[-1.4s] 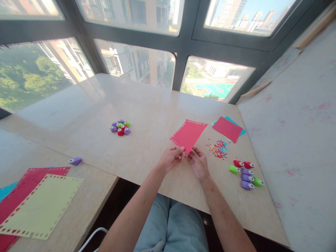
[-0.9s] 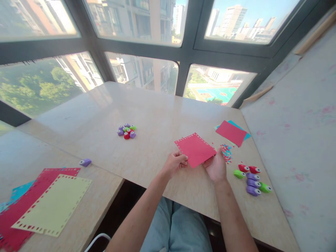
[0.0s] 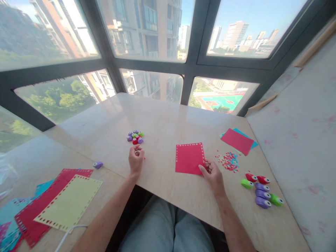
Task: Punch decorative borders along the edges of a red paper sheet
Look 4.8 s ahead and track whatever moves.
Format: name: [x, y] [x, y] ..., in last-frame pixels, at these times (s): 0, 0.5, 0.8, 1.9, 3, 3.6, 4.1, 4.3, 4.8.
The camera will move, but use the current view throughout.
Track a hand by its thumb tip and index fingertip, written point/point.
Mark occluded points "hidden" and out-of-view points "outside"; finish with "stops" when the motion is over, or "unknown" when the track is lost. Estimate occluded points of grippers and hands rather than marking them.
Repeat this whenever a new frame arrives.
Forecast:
red paper sheet with punched border: [190, 158] [190, 160] [190, 160] [188, 158] [191, 152] stops
red craft punch: [135, 141] [134, 142] [134, 142] [166, 157] [172, 155] stops
left hand: [143, 150]/[140, 146] [136, 143]/[133, 139] [135, 144]/[134, 139] [167, 160]/[169, 157] [173, 158]/[175, 155] stops
right hand: [200, 165]/[203, 160] [200, 165]/[204, 160] [201, 165]/[204, 161] [198, 160]/[199, 161] [202, 156]/[202, 155] stops

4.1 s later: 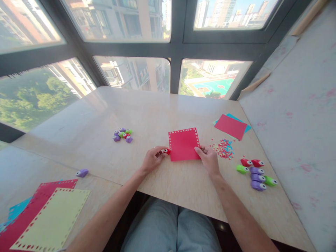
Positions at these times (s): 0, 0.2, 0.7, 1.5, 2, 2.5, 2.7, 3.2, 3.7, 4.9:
left hand: [166, 153]/[168, 150] [167, 153]/[169, 150] [166, 153]/[168, 150] [168, 155]/[169, 152] [169, 156]/[171, 151] [170, 156]/[171, 151] [170, 156]/[171, 152] [166, 145]/[159, 153] [171, 152]/[163, 157] [171, 153]/[162, 151]

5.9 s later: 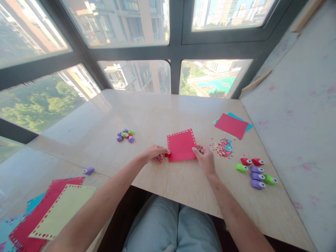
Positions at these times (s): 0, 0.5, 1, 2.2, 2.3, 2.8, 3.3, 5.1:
red craft punch: [167, 154] [167, 154] [165, 153] [167, 154] [167, 154] [166, 152] [165, 153] [243, 174]
left hand: [170, 153]/[165, 155] [169, 157]/[167, 154] [167, 157]/[165, 154] [168, 157]/[167, 154] [168, 158]/[167, 155] [167, 154]/[165, 152] [166, 155]/[164, 153] [218, 167]/[211, 171]
right hand: [193, 147]/[195, 146] [192, 148]/[194, 147] [193, 147]/[195, 147] [197, 146]/[199, 145] [199, 145]/[201, 144] [198, 146]/[199, 146] [197, 147]/[198, 147] [198, 147]/[195, 146]

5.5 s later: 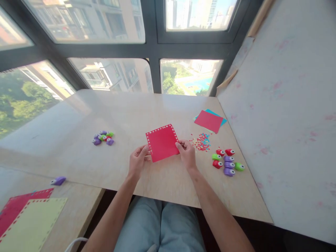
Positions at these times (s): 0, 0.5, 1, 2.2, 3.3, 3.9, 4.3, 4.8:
red paper sheet with punched border: [163, 143] [165, 140] [174, 139] [172, 141] [159, 140] [159, 142] stops
left hand: [149, 148]/[149, 147] [152, 145]/[153, 146] [162, 145]/[163, 148] [161, 147]/[164, 147] [157, 152]/[160, 154] [160, 153]/[163, 156] stops
right hand: [177, 143]/[177, 143] [182, 141]/[172, 142] [167, 155]/[169, 149] [165, 154]/[168, 150] [163, 154]/[164, 150] [162, 155]/[161, 155] stops

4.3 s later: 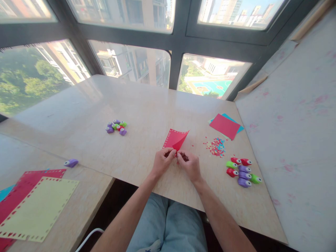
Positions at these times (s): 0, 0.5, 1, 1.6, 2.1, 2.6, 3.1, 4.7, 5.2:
red paper sheet with punched border: [176, 141] [176, 141] [176, 139] [174, 138] [173, 138] [172, 138] [177, 153] [179, 156] [182, 156]
left hand: [176, 151]/[177, 155] [176, 151]/[176, 156] [174, 149]/[173, 155] [172, 148]/[172, 153] [172, 148]/[171, 152] [172, 151]/[173, 150] [165, 166]/[171, 168] [127, 135]/[125, 133] [130, 137]/[128, 135]
right hand: [178, 154]/[176, 156] [178, 153]/[176, 155] [179, 153]/[179, 154] [180, 151]/[180, 151] [211, 143]/[210, 146] [206, 144]/[203, 146] [212, 144]/[209, 144] [183, 157]/[191, 148] [186, 161]/[196, 151]

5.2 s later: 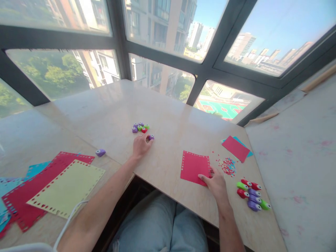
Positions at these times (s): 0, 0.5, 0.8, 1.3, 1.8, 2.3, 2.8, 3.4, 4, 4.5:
red paper sheet with punched border: [195, 167] [193, 162] [195, 156] [196, 153] stops
purple craft punch: [150, 138] [157, 142] [172, 152] [180, 153] [181, 152] [182, 153] stops
left hand: [152, 140]/[150, 137] [158, 145]/[157, 141] [171, 154]/[174, 150] [177, 155]/[180, 151] [177, 155]/[179, 150] [178, 155]/[182, 151] stops
right hand: [200, 173]/[208, 166] [200, 166]/[200, 163] [202, 160]/[201, 157] [204, 156]/[201, 154] stops

